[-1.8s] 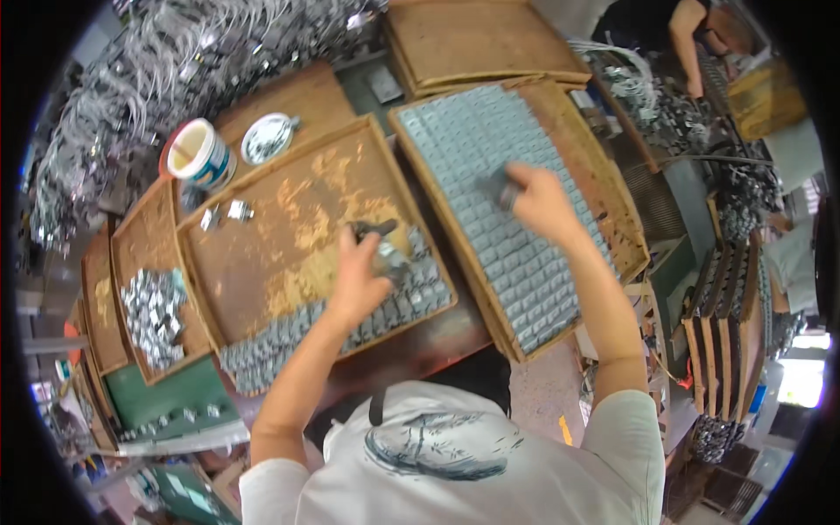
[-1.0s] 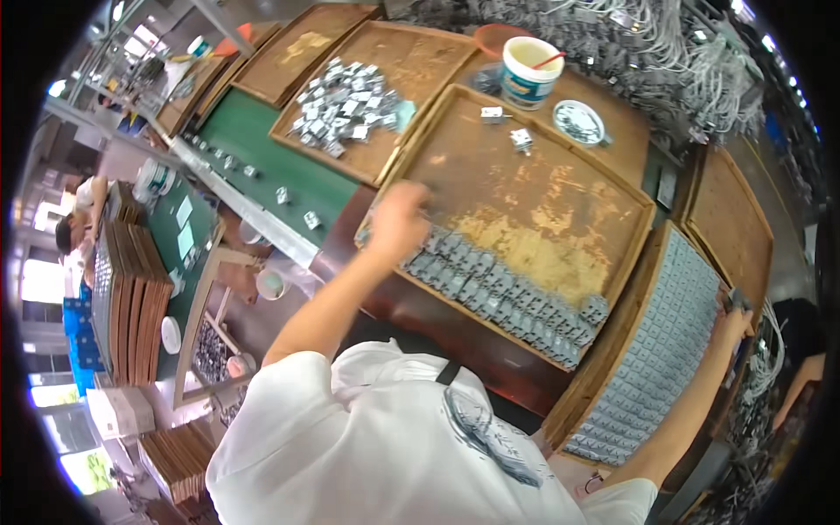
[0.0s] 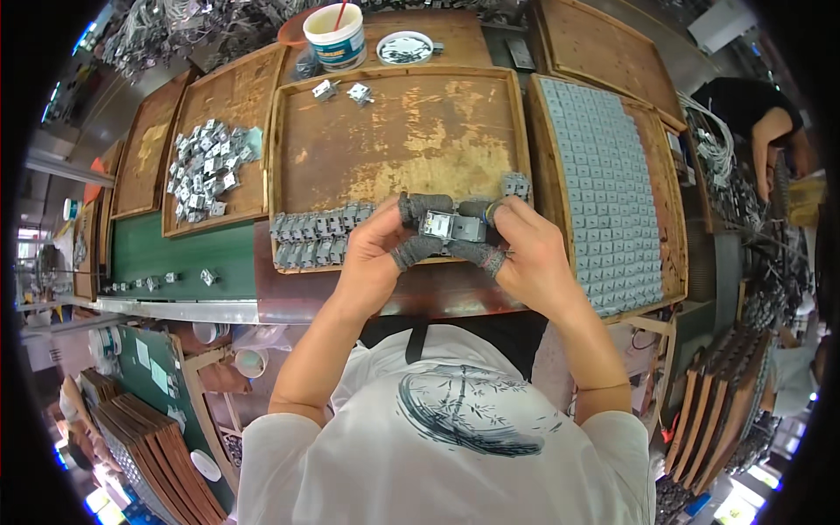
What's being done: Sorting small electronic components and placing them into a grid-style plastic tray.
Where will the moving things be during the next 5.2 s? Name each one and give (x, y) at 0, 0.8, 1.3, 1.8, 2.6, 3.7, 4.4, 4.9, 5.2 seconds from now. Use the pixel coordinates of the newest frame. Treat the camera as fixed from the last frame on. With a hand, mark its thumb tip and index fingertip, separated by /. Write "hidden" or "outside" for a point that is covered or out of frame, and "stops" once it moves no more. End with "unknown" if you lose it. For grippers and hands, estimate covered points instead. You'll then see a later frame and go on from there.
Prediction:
small metal switch body: (437, 224) (513, 225) (497, 177) (502, 182) (502, 182) (502, 182) hidden hidden hidden
small metal switch body: (207, 277) (207, 277) (207, 277) (207, 277) (276, 223) (488, 227) (515, 216) (500, 193) (477, 179)
gray square cover: (467, 228) (508, 236) (484, 188) hidden hidden hidden hidden hidden hidden
gray square cover: hidden hidden hidden (676, 135) (560, 183) (491, 240) (508, 226) (492, 202) (468, 185)
left hand: (436, 245)/(440, 205) (499, 259)/(508, 212) (471, 195)/(482, 174) (419, 206)/(417, 173) (281, 234)/(276, 213) (477, 254)/(484, 197) (515, 264)/(515, 193) (492, 213)/(500, 172) (463, 192)/(471, 169)
right hand: (469, 246)/(489, 226) (497, 255)/(504, 230) (638, 129)/(641, 128) (648, 114)/(649, 116) (555, 180)/(553, 163) (484, 250)/(503, 230) (500, 264)/(513, 241) (542, 214)/(544, 212) (648, 150)/(645, 148)

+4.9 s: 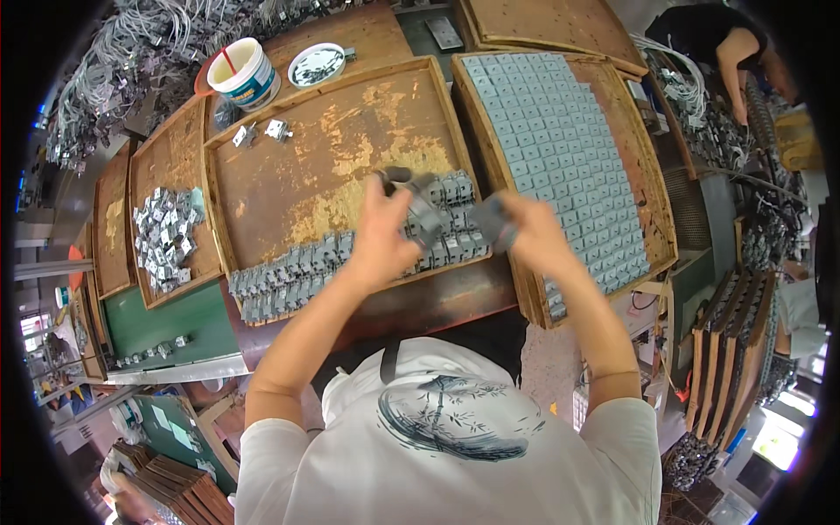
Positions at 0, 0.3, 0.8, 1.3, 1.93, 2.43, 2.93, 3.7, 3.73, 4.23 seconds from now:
small metal switch body: (423, 214) (410, 191) (413, 198) (413, 198) (413, 198) (413, 198) (413, 198) hidden hidden hidden
small metal switch body: (182, 340) (182, 340) (182, 340) (181, 342) (257, 321) (383, 302) (407, 270) (386, 188) (386, 188) (401, 200)
gray square cover: (425, 218) (408, 196) hidden hidden hidden hidden hidden hidden hidden hidden
gray square cover: hidden hidden hidden (567, 132) (384, 277) (414, 279) (418, 262) (385, 196) (385, 196) hidden
left hand: (429, 228)/(426, 183) (403, 206)/(408, 177) (378, 225)/(372, 189) (188, 341)/(183, 340) (284, 313)/(269, 280) (395, 302)/(395, 270) (408, 296)/(400, 251) (387, 207)/(386, 174) (385, 207)/(387, 176) (351, 202)/(345, 181)
right hand: (483, 218)/(489, 211) (604, 105)/(600, 103) (588, 74)/(591, 71) (564, 128)/(561, 113) (389, 288)/(385, 262) (428, 284)/(430, 269) (431, 278)/(433, 258) (582, 110)/(584, 108) (593, 104)/(596, 103) (601, 93)/(602, 89)

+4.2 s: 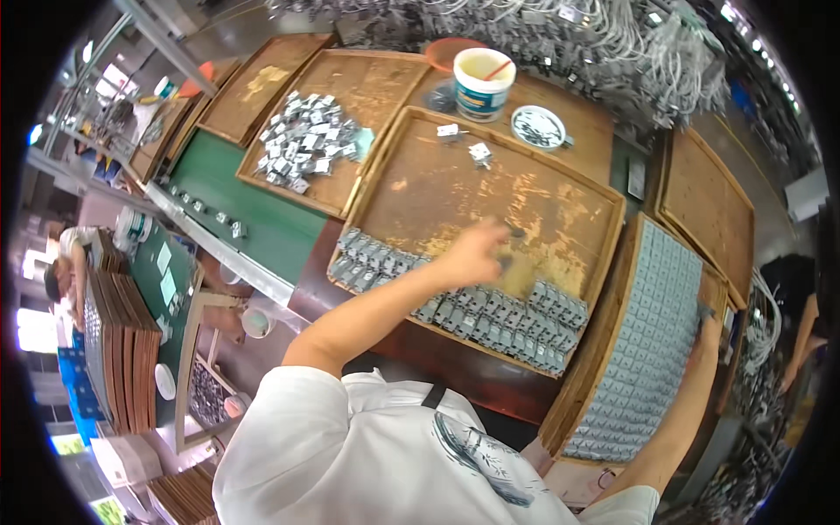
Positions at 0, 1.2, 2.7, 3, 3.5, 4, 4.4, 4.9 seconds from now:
small metal switch body: (238, 230) (361, 215) (524, 355) (541, 370) (515, 272) (524, 290) stops
small metal switch body: (222, 218) (222, 218) (222, 218) (222, 218) (222, 218) (222, 218) (231, 235) (355, 267)
gray square cover: (706, 314) (599, 314) (526, 363) (535, 371) (502, 274) hidden hidden hidden
gray square cover: hidden hidden hidden hidden hidden (707, 324) (690, 321) (544, 341)
left hand: (493, 259)/(501, 239) (353, 209)/(372, 191) (509, 372)/(536, 328) (518, 387)/(537, 352) (501, 277)/(520, 259) (472, 288)/(489, 262) (261, 240)/(256, 228) (370, 267)/(376, 243)
right hand: (704, 305)/(706, 302) (597, 315)/(606, 294) (512, 373)/(537, 359) (510, 382)/(525, 373) (697, 336)/(696, 332) (702, 319)/(706, 318) (694, 319)/(699, 305) (538, 341)/(548, 322)

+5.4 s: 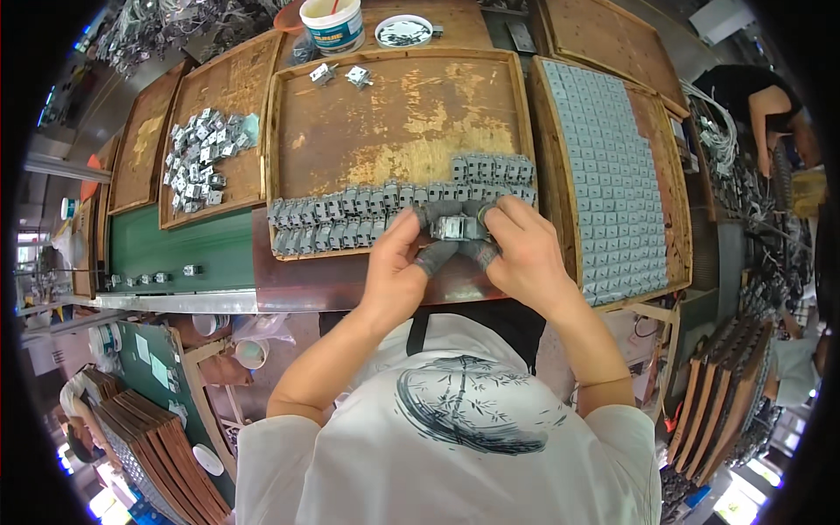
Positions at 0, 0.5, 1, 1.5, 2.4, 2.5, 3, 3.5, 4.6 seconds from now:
small metal switch body: (449, 228) (482, 226) (480, 176) (452, 156) (445, 166) (445, 166) (445, 166) (445, 166) hidden
small metal switch body: (358, 76) (358, 76) (358, 76) (358, 76) (347, 90) (360, 95) (446, 199) (481, 218) (509, 226)
gray square cover: (472, 228) (481, 239) (461, 193) (438, 173) hidden hidden hidden hidden hidden
gray square cover: hidden hidden hidden hidden (586, 176) (572, 178) (487, 211) (503, 224) (508, 230)
left hand: (452, 246)/(456, 209) (475, 257)/(476, 204) (449, 200)/(455, 165) (428, 182)/(442, 162) (355, 100)/(344, 80) (356, 106)/(348, 87) (445, 218)/(447, 184) (479, 235)/(489, 205) (506, 251)/(513, 202)
right hand: (485, 239)/(488, 222) (473, 253)/(487, 224) (546, 206)/(551, 199) (643, 145)/(642, 147) (584, 168)/(582, 155) (564, 173)/(564, 158) (493, 225)/(510, 207) (518, 242)/(518, 226) (500, 247)/(512, 231)

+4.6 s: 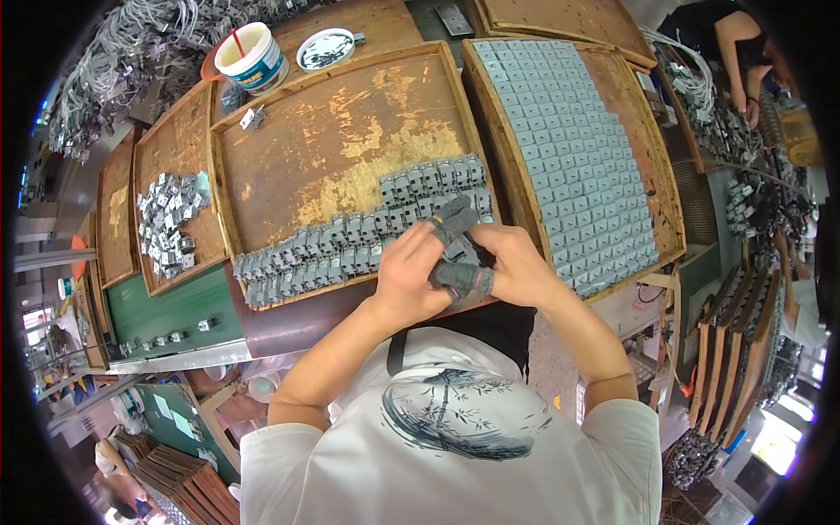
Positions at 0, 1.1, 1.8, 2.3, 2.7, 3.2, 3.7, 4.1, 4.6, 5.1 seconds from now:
small metal switch body: (455, 249) (465, 221) (377, 187) (375, 196) (375, 196) (375, 196) (375, 196) hidden hidden hidden
small metal switch body: (205, 324) (205, 324) (205, 324) (205, 324) (223, 324) (272, 322) (364, 304) (382, 285) (392, 302) (344, 202)
gray square cover: (458, 251) (466, 226) (379, 191) hidden hidden hidden hidden hidden hidden hidden
gray square cover: hidden hidden (623, 120) (603, 123) (551, 189) (382, 284) (407, 272) (411, 261) (423, 278) (370, 185)
left hand: (461, 272)/(457, 221) (454, 243)/(451, 195) (368, 195)/(381, 174) (345, 211)/(349, 178) (221, 311)/(213, 313) (315, 296)/(302, 264) (396, 290)/(391, 254) (406, 295)/(390, 245) (419, 301)/(414, 261) (356, 193)/(370, 162)
right hand: (450, 272)/(466, 248) (471, 240)/(491, 225) (621, 116)/(621, 116) (602, 119)/(598, 101) (548, 183)/(544, 162) (378, 300)/(386, 274) (427, 277)/(423, 266) (424, 274)/(426, 262) (413, 295)/(421, 272) (496, 330)/(506, 323)

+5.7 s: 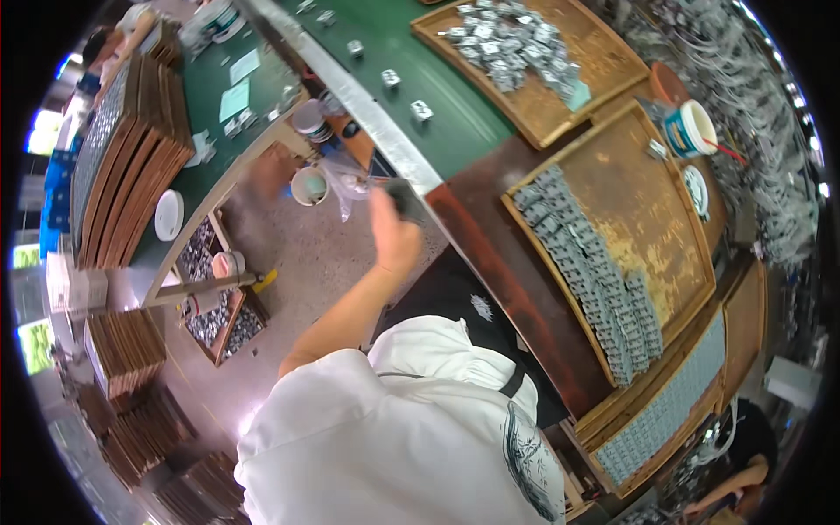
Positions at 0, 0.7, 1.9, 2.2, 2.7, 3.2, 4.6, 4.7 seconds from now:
small metal switch body: (420, 110) (420, 110) (431, 127) (484, 134) (573, 155) (646, 182) (662, 390) (662, 396)
small metal switch body: (390, 79) (390, 79) (399, 90) (431, 97) (640, 183) (658, 176) (705, 240) (705, 240)
gray square cover: hidden hidden hidden hidden hidden (670, 407) (621, 388) (617, 384)
left hand: (415, 206)/(408, 192) (394, 165)/(379, 153) (431, 132)/(423, 102) (435, 107)/(426, 89) (625, 174)/(625, 169) (628, 179)/(635, 164) (619, 372)/(634, 351) (617, 377)/(634, 358)
right hand: (518, 419)/(521, 420) (536, 407)/(539, 406) (535, 409)/(540, 407) (527, 411)/(533, 411) (662, 435)/(661, 436) (671, 410)/(672, 410) (613, 395)/(626, 396) (607, 395)/(622, 396)

